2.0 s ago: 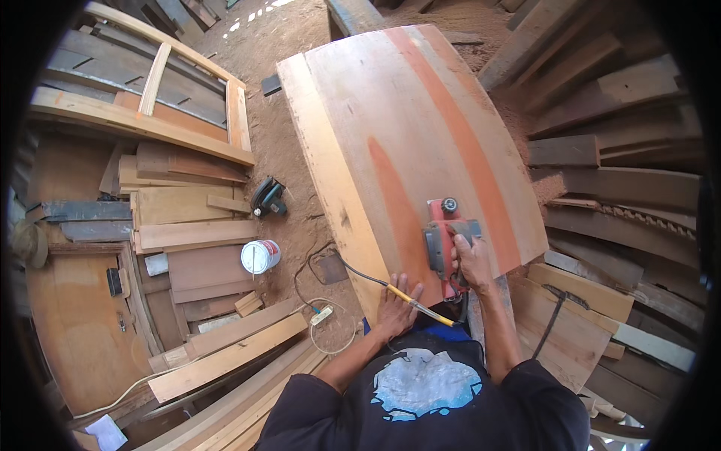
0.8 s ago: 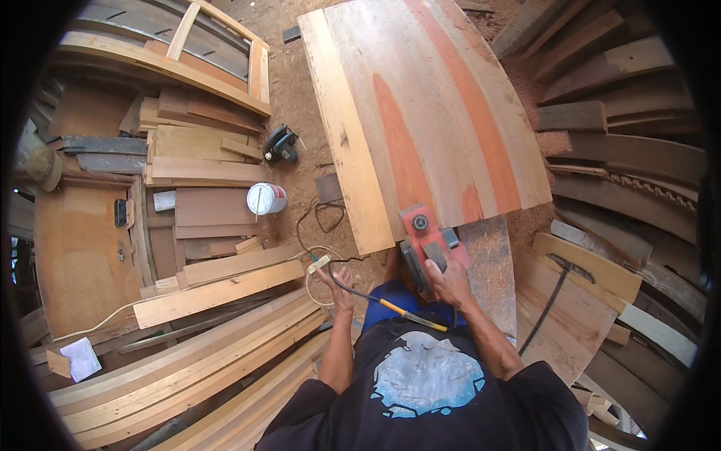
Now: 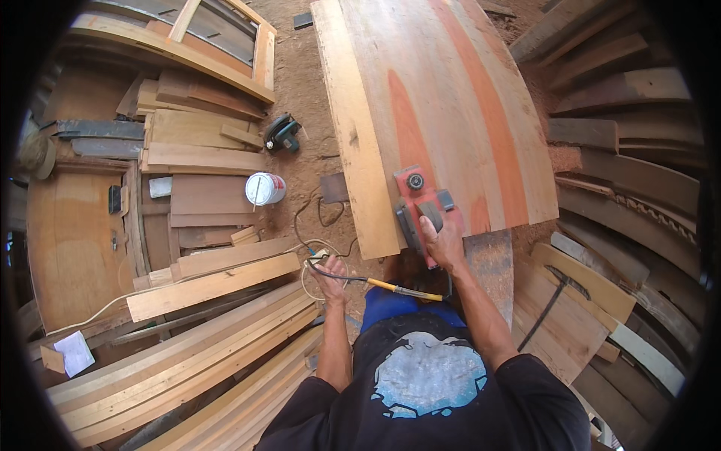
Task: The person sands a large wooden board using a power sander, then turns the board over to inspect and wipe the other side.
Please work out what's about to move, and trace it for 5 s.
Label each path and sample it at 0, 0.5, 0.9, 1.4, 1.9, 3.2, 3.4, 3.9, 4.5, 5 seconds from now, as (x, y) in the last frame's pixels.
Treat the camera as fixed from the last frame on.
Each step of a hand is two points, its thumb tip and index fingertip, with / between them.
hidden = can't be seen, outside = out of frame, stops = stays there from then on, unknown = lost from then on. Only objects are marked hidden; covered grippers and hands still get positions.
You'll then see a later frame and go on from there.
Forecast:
red and grey electric planer: (425, 212) (420, 196) (416, 181) (412, 165) (407, 144) (395, 102) (397, 93) (391, 82) (386, 65) (380, 51)
black power cord with yellow tape: (383, 285) (381, 271) (379, 261) (375, 250) (373, 234) (370, 174) (368, 159) (365, 156) (362, 149) (359, 134)
left hand: (314, 264)/(310, 259) (307, 254)/(299, 250) (305, 250)/(293, 246) (304, 236)/(297, 228) (306, 224)/(300, 220) (346, 178)/(322, 164) (393, 198)/(378, 179) (409, 183)/(390, 156) (407, 159)/(386, 134) (407, 136)/(386, 114)
right hand: (421, 219)/(429, 209) (418, 196)/(425, 193) (415, 177)/(423, 177) (411, 158)/(419, 157) (404, 136)/(416, 141) (389, 88)/(400, 98) (390, 79)/(400, 87) (386, 65)/(401, 75) (379, 48)/(397, 60) (376, 33)/(390, 46)

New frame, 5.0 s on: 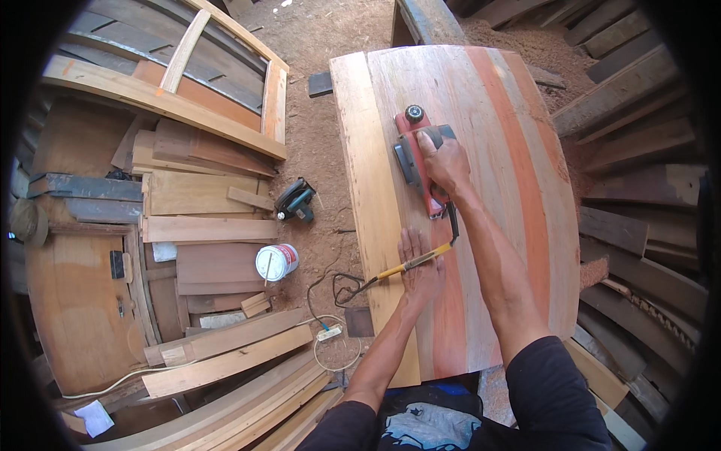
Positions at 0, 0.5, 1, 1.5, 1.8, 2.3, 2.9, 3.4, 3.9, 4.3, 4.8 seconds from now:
red and grey electric planer: (421, 157) (417, 136) (410, 119) (408, 103) (404, 93) (399, 72) (403, 60) (493, 203) (489, 316) (460, 356) (448, 386)
black power cord with yellow tape: (390, 273) (387, 253) (387, 240) (388, 223) (387, 210) (386, 179) (381, 163) (423, 235) (422, 360) (407, 376) (400, 410)
left hand: (440, 258)/(419, 232) (437, 231)/(414, 207) (440, 212)/(413, 189) (447, 210)/(419, 182) (449, 203)/(419, 176) (452, 204)/(423, 180) (451, 202)/(422, 179) (445, 197)/(419, 171) (432, 332)/(425, 304) (382, 336)/(350, 318) (355, 379)/(330, 368)
right hand: (419, 133)/(432, 145) (412, 110)/(423, 125) (405, 93)/(418, 109) (403, 77)/(416, 90) (400, 65)/(415, 80) (390, 40)/(405, 63) (405, 28)/(407, 48) (516, 199)/(501, 200) (503, 315)/(491, 313) (466, 359)/(462, 352) (445, 406)/(449, 387)

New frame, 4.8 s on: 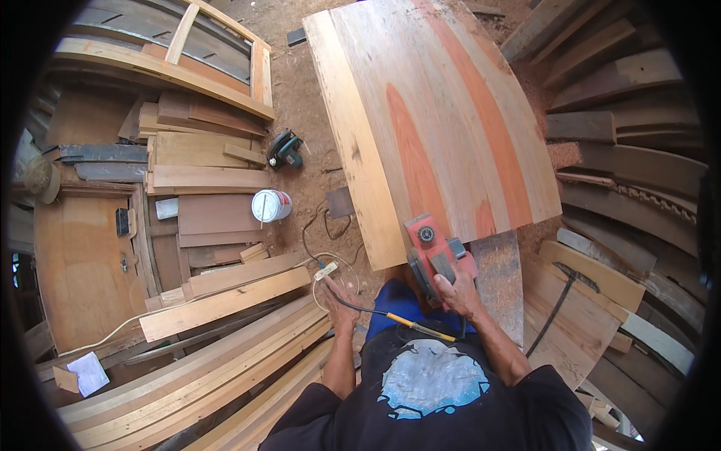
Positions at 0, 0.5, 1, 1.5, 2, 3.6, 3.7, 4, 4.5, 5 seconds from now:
red and grey electric planer: (436, 257) (426, 234) (415, 209) (410, 190) (401, 166) (381, 101) (380, 100) (380, 93) (374, 82) (367, 68)
black power cord with yellow tape: (399, 320) (396, 306) (392, 291) (392, 276) (385, 260) (369, 196) (368, 196) (362, 177) (361, 171) (357, 155)
left hand: (347, 285)/(322, 277) (349, 282)/(329, 277) (343, 275)/(325, 270) (347, 268)/(325, 264) (345, 261)/(318, 253) (338, 205)/(333, 208) (339, 205)/(332, 208) (355, 208)/(339, 197) (412, 186)/(392, 161) (402, 153)/(376, 132)
right hand: (437, 277)/(440, 264) (424, 249)/(433, 242) (414, 215)/(424, 209) (411, 188)/(418, 189) (399, 161)/(410, 160) (374, 85)/(389, 93) (373, 84)/(390, 92) (373, 74)/(387, 83) (366, 62)/(383, 73) (360, 49)/(379, 62)

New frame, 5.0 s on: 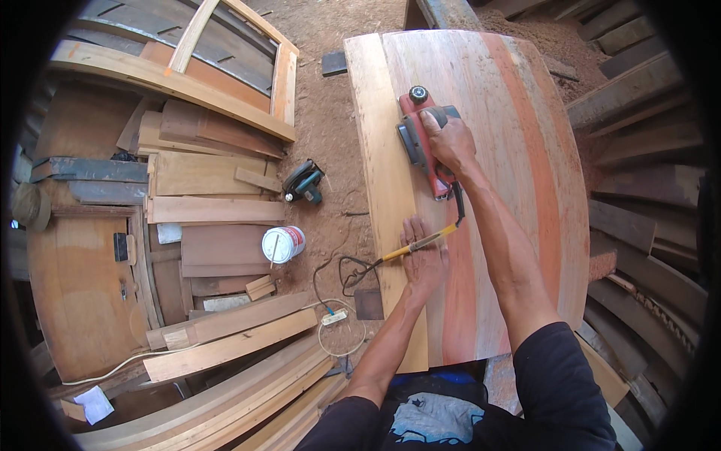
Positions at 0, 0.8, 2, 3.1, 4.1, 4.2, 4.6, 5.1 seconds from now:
red and grey electric planer: (426, 138) (418, 106) (406, 68) (429, 71) (518, 304) (520, 308) (529, 319) (502, 334)
black power cord with yellow tape: (395, 254) (394, 223) (392, 180) (385, 148) (432, 345) (435, 348) (451, 355) (434, 347)
large wooden board with reddish stripes: (467, 180) (467, 180) (467, 180) (467, 180) (458, 180) (459, 182) (488, 192) (501, 194)
left hand: (444, 248)/(421, 220) (443, 194)/(414, 171) (449, 195)/(418, 171) (449, 194)/(417, 170) (359, 213)/(357, 215) (364, 212)/(366, 216) (399, 186)/(398, 192) (407, 278)/(400, 257)
right hand: (423, 113)/(440, 129) (414, 79)/(427, 94) (401, 38)/(415, 58) (440, 42)/(434, 57) (539, 305)/(529, 304) (540, 311)/(530, 309) (543, 331)/(531, 333) (509, 341)/(500, 341)

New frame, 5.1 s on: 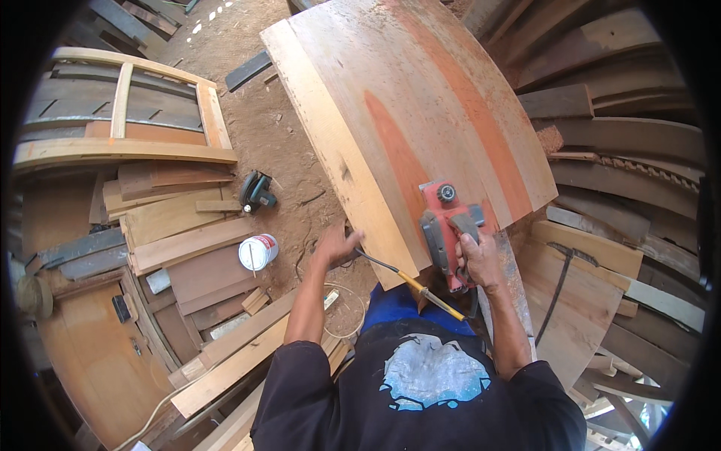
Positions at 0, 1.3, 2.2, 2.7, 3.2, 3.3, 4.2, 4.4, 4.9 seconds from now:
red and grey electric planer: (449, 231) (424, 261) (402, 221) (392, 202) (381, 184) (378, 181) (359, 149) (353, 141) (346, 119)
black power cord with yellow tape: (410, 281) (409, 319) (393, 296) (383, 283) (374, 269) (373, 266) (358, 231) (355, 230) (350, 220)
left hand: (353, 226)/(342, 213) (367, 329)/(365, 321) (350, 315)/(348, 309) (334, 301)/(332, 295) (326, 293)/(323, 286) (324, 290)/(321, 284) (310, 248)/(307, 241) (315, 247)/(302, 240) (406, 233)/(388, 208)
right hand: (459, 233)/(454, 239) (426, 280)/(432, 267) (403, 227)/(411, 211) (392, 206)/(401, 194) (380, 179)/(390, 180) (377, 175)/(389, 176) (353, 136)/(367, 140) (344, 125)/(362, 134) (335, 102)/(358, 110)

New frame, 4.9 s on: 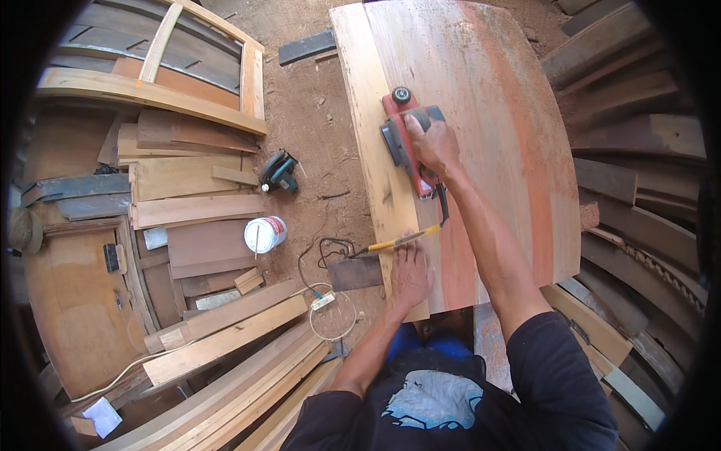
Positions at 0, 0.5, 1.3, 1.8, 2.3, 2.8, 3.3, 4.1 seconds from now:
red and grey electric planer: (410, 139) (399, 115) (389, 78) (388, 59) (380, 43) (373, 27) (370, 9) (470, 145)
black power cord with yellow tape: (382, 246) (375, 223) (371, 190) (373, 168) (369, 146) (366, 120) (365, 98) (416, 177)
left hand: (430, 271)/(421, 242) (425, 226)/(404, 195) (426, 168)/(400, 142) (430, 141)/(402, 117) (430, 141)/(400, 119) (431, 144)/(402, 123) (433, 146)/(403, 124) (424, 141)/(400, 115)
right hand: (406, 118)/(424, 133) (395, 92)/(410, 107) (386, 55)/(398, 69) (383, 35)/(397, 48) (375, 19)/(389, 31) outside/(380, 14) outside (488, 141)/(475, 146)

